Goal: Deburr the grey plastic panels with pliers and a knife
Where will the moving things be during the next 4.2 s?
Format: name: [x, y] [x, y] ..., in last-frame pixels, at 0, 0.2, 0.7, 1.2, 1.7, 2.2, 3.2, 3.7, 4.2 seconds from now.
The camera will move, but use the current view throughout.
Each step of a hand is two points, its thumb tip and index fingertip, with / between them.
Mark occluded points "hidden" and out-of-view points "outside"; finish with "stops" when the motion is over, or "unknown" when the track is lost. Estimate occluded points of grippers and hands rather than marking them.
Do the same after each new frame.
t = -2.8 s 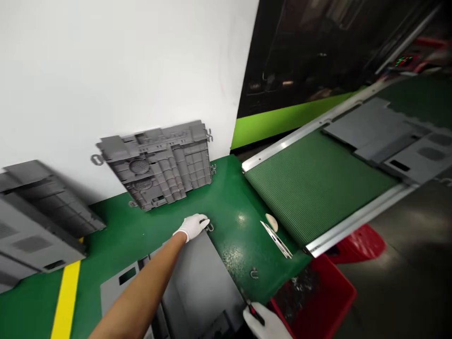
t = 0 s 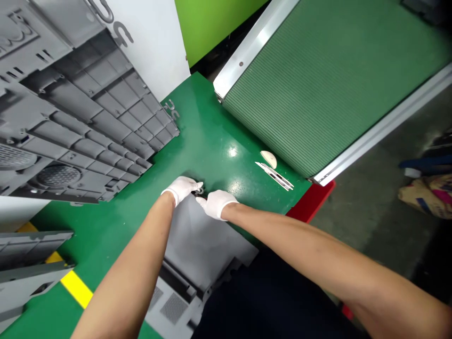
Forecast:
grey plastic panel: [194, 264] [193, 265] [195, 261] [196, 258] [205, 251] [205, 251] [167, 331] outside hidden
black and red cutting pliers: [202, 196] [203, 200] [202, 199] [201, 198] [219, 204] [308, 254] [261, 223] [234, 216] [234, 216]
slim metal knife: [273, 175] [273, 175] [273, 175] [273, 175] [273, 175] [273, 175] [273, 175] [263, 173] [210, 292]
left hand: [205, 185]/[200, 191] [205, 187]/[199, 192] [204, 186]/[200, 191] [202, 184]/[198, 189] [195, 175]/[191, 183] [277, 210]/[278, 219] unknown
right hand: [194, 200]/[208, 208] [196, 203]/[210, 209] [198, 203]/[211, 209] [199, 202]/[211, 207] [222, 203]/[229, 216] [326, 235]/[314, 251] [274, 235]/[273, 236] [279, 178]/[273, 178] outside

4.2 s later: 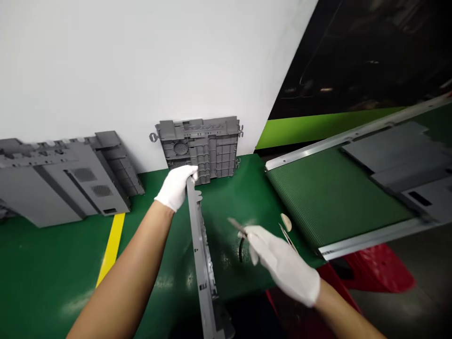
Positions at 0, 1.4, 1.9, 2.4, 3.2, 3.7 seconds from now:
grey plastic panel: [203, 264] [142, 286] [149, 281] [139, 276] [126, 271] [131, 272]
slim metal knife: [242, 229] hidden hidden [231, 269] [187, 186] [189, 187]
left hand: [199, 167]/[195, 180] [182, 174]/[180, 185] [184, 173]/[182, 184] [183, 180]/[186, 180] [173, 169]/[177, 186] [177, 170]/[179, 185]

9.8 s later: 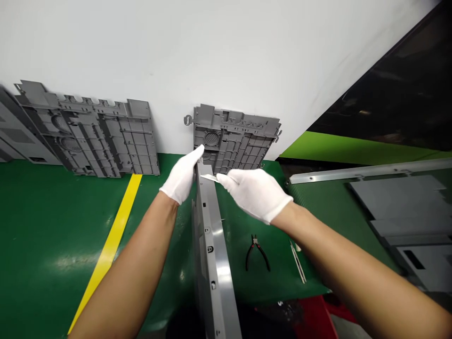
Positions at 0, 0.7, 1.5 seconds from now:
slim metal knife: [216, 180] [208, 173] [209, 181]
right hand: [221, 177]/[233, 191] [209, 174]/[228, 180] [210, 182]/[229, 188]

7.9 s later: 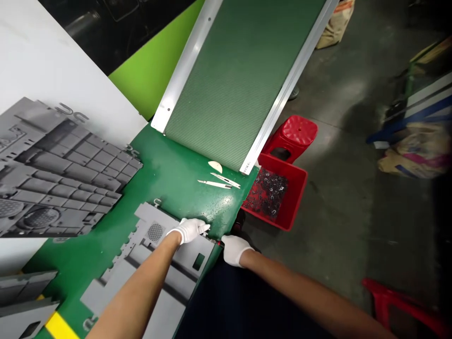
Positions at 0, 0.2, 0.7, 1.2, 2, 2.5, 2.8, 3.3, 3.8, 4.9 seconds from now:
grey plastic panel: [152, 278] [154, 278] [151, 278] [151, 279] [148, 278] [148, 280] [147, 280] [149, 282] [150, 281] [161, 259]
black and red cutting pliers: [219, 242] [218, 242] [218, 241] [217, 239] [215, 237] [214, 238] [212, 236] [214, 237] [214, 236] [234, 237]
left hand: [209, 226]/[200, 235] [210, 225]/[201, 235] [210, 225]/[201, 235] [208, 225]/[201, 233] [208, 225]/[200, 232] [205, 229]/[204, 231] [205, 229]/[204, 230] [202, 229]/[204, 230] [203, 227]/[203, 232] [172, 186]/[163, 186]
right hand: [227, 254]/[224, 248] [227, 252]/[224, 248] [221, 245]/[225, 244] [225, 248]/[225, 243] [226, 246]/[226, 243] [224, 244]/[223, 241] [224, 244]/[222, 242] [226, 247]/[223, 242] [225, 245]/[222, 241] [235, 244]/[236, 246]

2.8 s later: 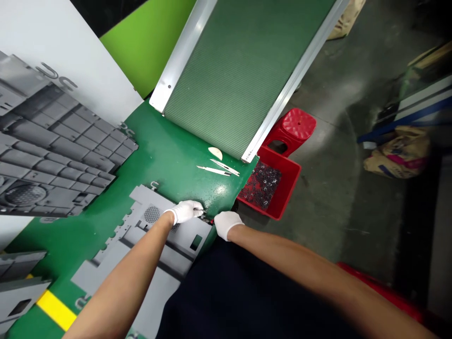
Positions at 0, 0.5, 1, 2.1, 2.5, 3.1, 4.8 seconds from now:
grey plastic panel: [145, 259] [147, 260] [149, 260] [159, 240] [159, 239] [140, 242] [142, 245]
black and red cutting pliers: [210, 220] [212, 221] [211, 220] [230, 221] [224, 219] [172, 193] [171, 192]
left hand: [203, 213]/[202, 214] [200, 212]/[202, 214] [201, 211]/[201, 215] [171, 169]/[160, 168] [173, 183]/[164, 189] [159, 171]/[163, 183] [169, 179]/[166, 186]
right hand: [221, 227]/[219, 226] [223, 230]/[220, 226] [222, 228]/[219, 224] [231, 227]/[232, 230] [221, 223]/[224, 227] [166, 195]/[181, 201] [164, 193]/[181, 201]

